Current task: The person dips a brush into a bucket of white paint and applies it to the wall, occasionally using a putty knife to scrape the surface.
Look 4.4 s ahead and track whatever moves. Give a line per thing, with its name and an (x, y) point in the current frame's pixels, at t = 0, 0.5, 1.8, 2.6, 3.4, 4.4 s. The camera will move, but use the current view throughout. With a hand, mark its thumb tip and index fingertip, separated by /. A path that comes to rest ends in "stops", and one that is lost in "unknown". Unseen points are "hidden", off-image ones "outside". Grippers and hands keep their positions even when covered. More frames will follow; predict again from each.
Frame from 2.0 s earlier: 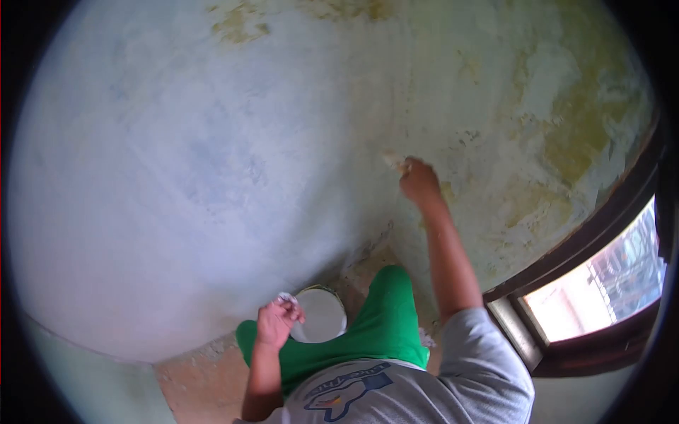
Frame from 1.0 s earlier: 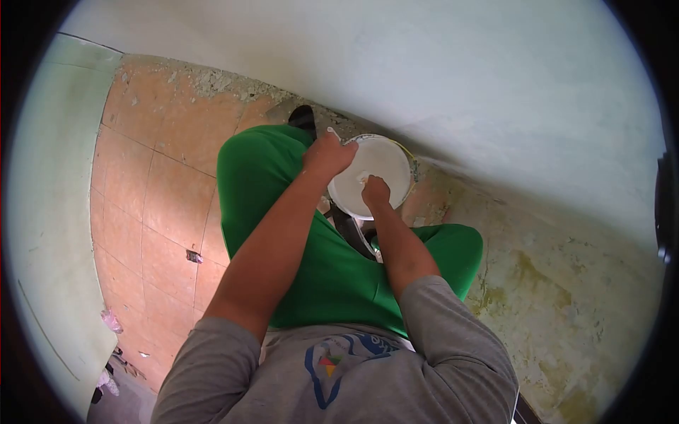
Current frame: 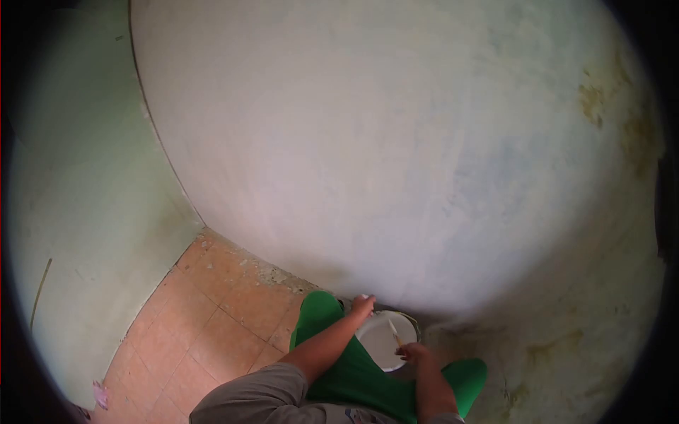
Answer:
wooden-handled paintbrush: (397, 337) (409, 343) (618, 260) (625, 240) (629, 233) (651, 219)
small crumpled white rag: (366, 298) (386, 305) (496, 300) (498, 317) (495, 327) (492, 326)
left hand: (375, 295)/(373, 303) (386, 294)/(389, 306) (494, 300)/(493, 306) (496, 313)/(495, 324) (492, 328)/(492, 333) (491, 325)/(489, 334)
right hand: (398, 347)/(396, 347) (406, 348)/(406, 349) (609, 284)/(617, 272) (619, 266)/(623, 253) (614, 257)/(626, 248) (640, 237)/(648, 226)

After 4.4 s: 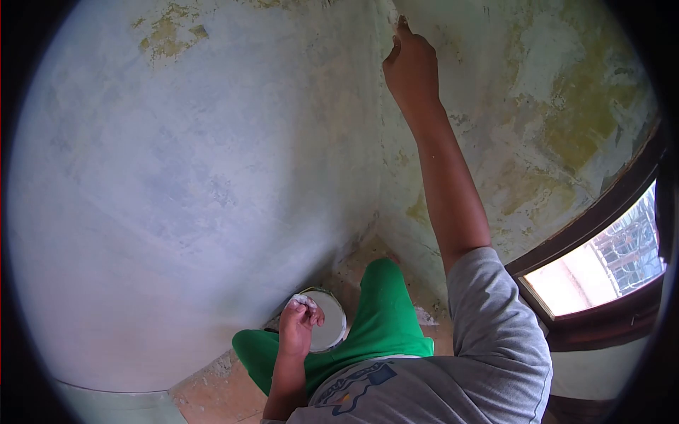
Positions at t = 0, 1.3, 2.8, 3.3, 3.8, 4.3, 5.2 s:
wooden-handled paintbrush: (394, 18) (306, 322) (316, 326) (306, 307) (299, 303) (296, 304) (377, 139)
small crumpled white rag: (303, 302) (260, 318) (244, 314) (249, 319) (252, 322) (255, 332) (273, 307)
left hand: (300, 305)/(310, 309) (265, 316)/(267, 320) (240, 311)/(247, 313) (240, 318)/(253, 320) (254, 316)/(254, 325) (259, 327)/(262, 336) (280, 304)/(276, 314)
right hand: (394, 49)/(399, 28) (309, 318)/(309, 317) (318, 325)/(317, 321) (320, 303)/(319, 297) (313, 306)/(317, 297) (306, 308)/(310, 310) (385, 157)/(385, 163)

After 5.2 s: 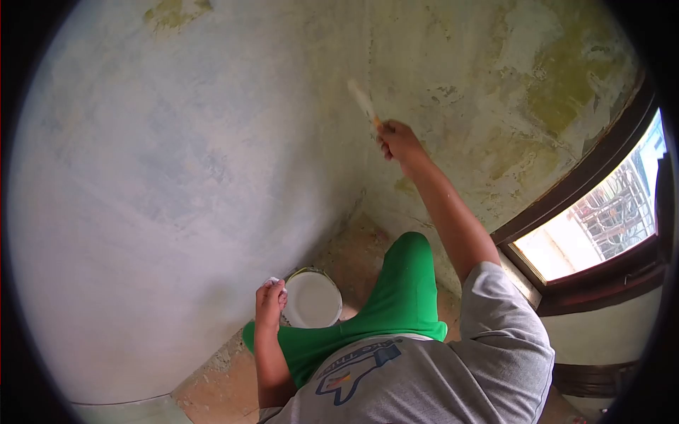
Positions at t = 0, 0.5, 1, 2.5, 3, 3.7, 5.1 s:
wooden-handled paintbrush: (369, 110) (359, 86) (363, 43) (381, 123) (390, 9) (367, 138) (364, 118)
small crumpled white rag: (275, 284) (301, 281) (307, 280) (323, 279) (315, 284) (303, 292) (301, 293)
left hand: (282, 280)/(279, 291) (310, 281)/(308, 288) (314, 278)/(311, 286) (330, 278)/(327, 286) (324, 283)/(321, 293) (312, 292)/(309, 300) (310, 294)/(307, 302)
right hand: (378, 127)/(377, 133) (378, 104)/(376, 91) (384, 62)/(385, 57) (390, 139)/(389, 130) (391, 26)/(395, 22) (367, 154)/(367, 154) (365, 135)/(370, 135)

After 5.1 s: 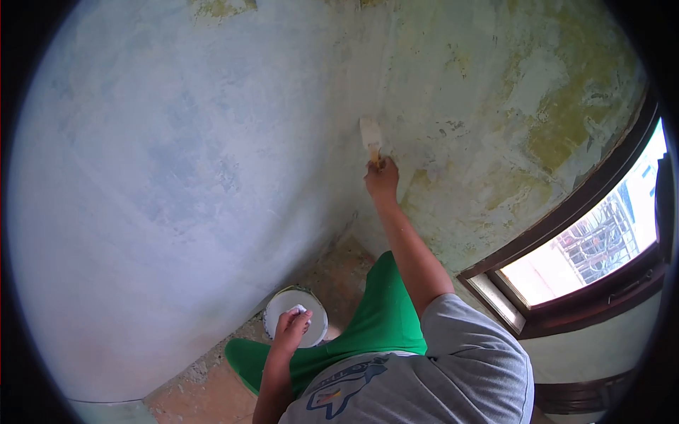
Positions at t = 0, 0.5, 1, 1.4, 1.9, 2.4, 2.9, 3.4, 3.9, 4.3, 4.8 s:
wooden-handled paintbrush: (372, 143) (388, 69) (386, 92) (385, 109) (374, 176) (404, 82) (380, 128) (383, 166) (398, 45) (385, 129) (386, 151)
small crumpled white rag: (299, 311) (297, 316) (289, 325) (287, 327) (290, 327) (288, 325) (303, 330) (309, 330) (322, 314) (322, 316) (331, 313)
left hand: (309, 312)/(305, 319) (307, 316)/(305, 318) (296, 325)/(294, 332) (295, 327)/(291, 334) (299, 329)/(296, 336) (297, 326)/(295, 333) (310, 329)/(308, 337) (317, 328)/(314, 336) (335, 315)/(330, 323) (335, 319)/(329, 326) (343, 314)/(338, 326)
right hand: (373, 160)/(377, 161) (391, 98)/(390, 85) (385, 123)/(385, 110) (384, 148)/(385, 126) (376, 193)/(378, 180) (402, 102)/(414, 97) (380, 143)/(390, 137) (385, 180)/(391, 171) (406, 64)/(406, 53) (393, 145)/(391, 134) (394, 170)/(395, 160)

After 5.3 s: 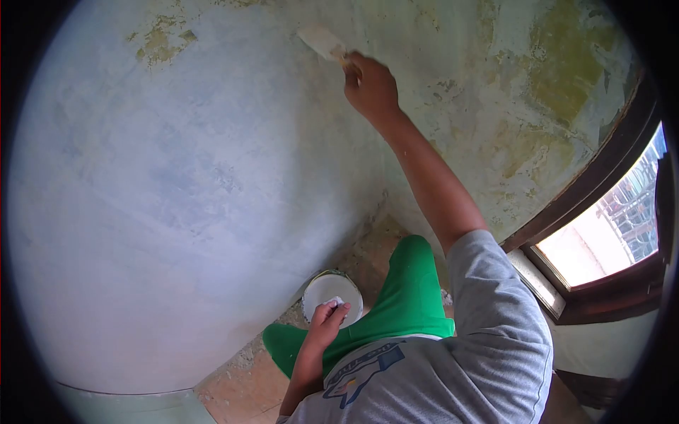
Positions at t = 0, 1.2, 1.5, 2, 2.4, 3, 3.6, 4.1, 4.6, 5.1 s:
wooden-handled paintbrush: (332, 51) (335, 111) (360, 133) (361, 148) (356, 136) (364, 149) (357, 99) (344, 100) (343, 92) (332, 122)
small crumpled white rag: (335, 302) (327, 310) (327, 300) (319, 306) (318, 306) (331, 302) (326, 305) (314, 299) stops
left hand: (347, 305)/(342, 314) (336, 309)/(335, 319) (340, 302)/(336, 310) (328, 306)/(326, 315) (330, 304)/(325, 314) (342, 302)/(338, 311) (336, 304)/(332, 313) (321, 298)/(321, 303) (323, 296)/(320, 306) (322, 302)/(320, 310)
right hand: (349, 69)/(348, 61) (350, 138)/(348, 125) (370, 152)/(371, 137) (369, 164)/(374, 156) (367, 151)/(369, 145) (377, 161)/(377, 154) (371, 118)/(371, 108) (361, 117)/(357, 107) (362, 112)/(368, 110) (348, 138)/(347, 133)

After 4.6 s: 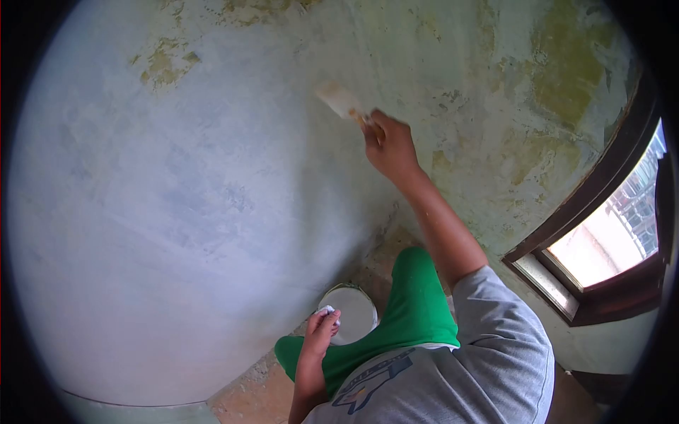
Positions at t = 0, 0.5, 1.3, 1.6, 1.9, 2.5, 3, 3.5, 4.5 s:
wooden-handled paintbrush: (349, 109) (340, 139) (387, 218) (381, 195) (362, 173) (322, 186) (285, 187) (234, 227) (226, 207)
small crumpled white rag: (328, 312) (326, 316) (325, 321) (329, 321) (327, 317) (321, 324) (310, 330) (290, 339) (293, 344)
left hand: (337, 311)/(334, 320) (336, 316)/(334, 325) (334, 320)/(333, 328) (335, 319)/(334, 327) (335, 316)/(335, 324) (329, 323)/(329, 331) (318, 328)/(318, 337) (296, 338)/(297, 352) (299, 344)/(299, 356)
right hand: (369, 128)/(375, 125) (357, 154)/(355, 149) (397, 223)/(401, 222) (389, 210)/(387, 214) (372, 185)/(369, 190) (334, 201)/(332, 209) (304, 198)/(302, 205) (247, 243)/(247, 247) (243, 228)/(237, 217)

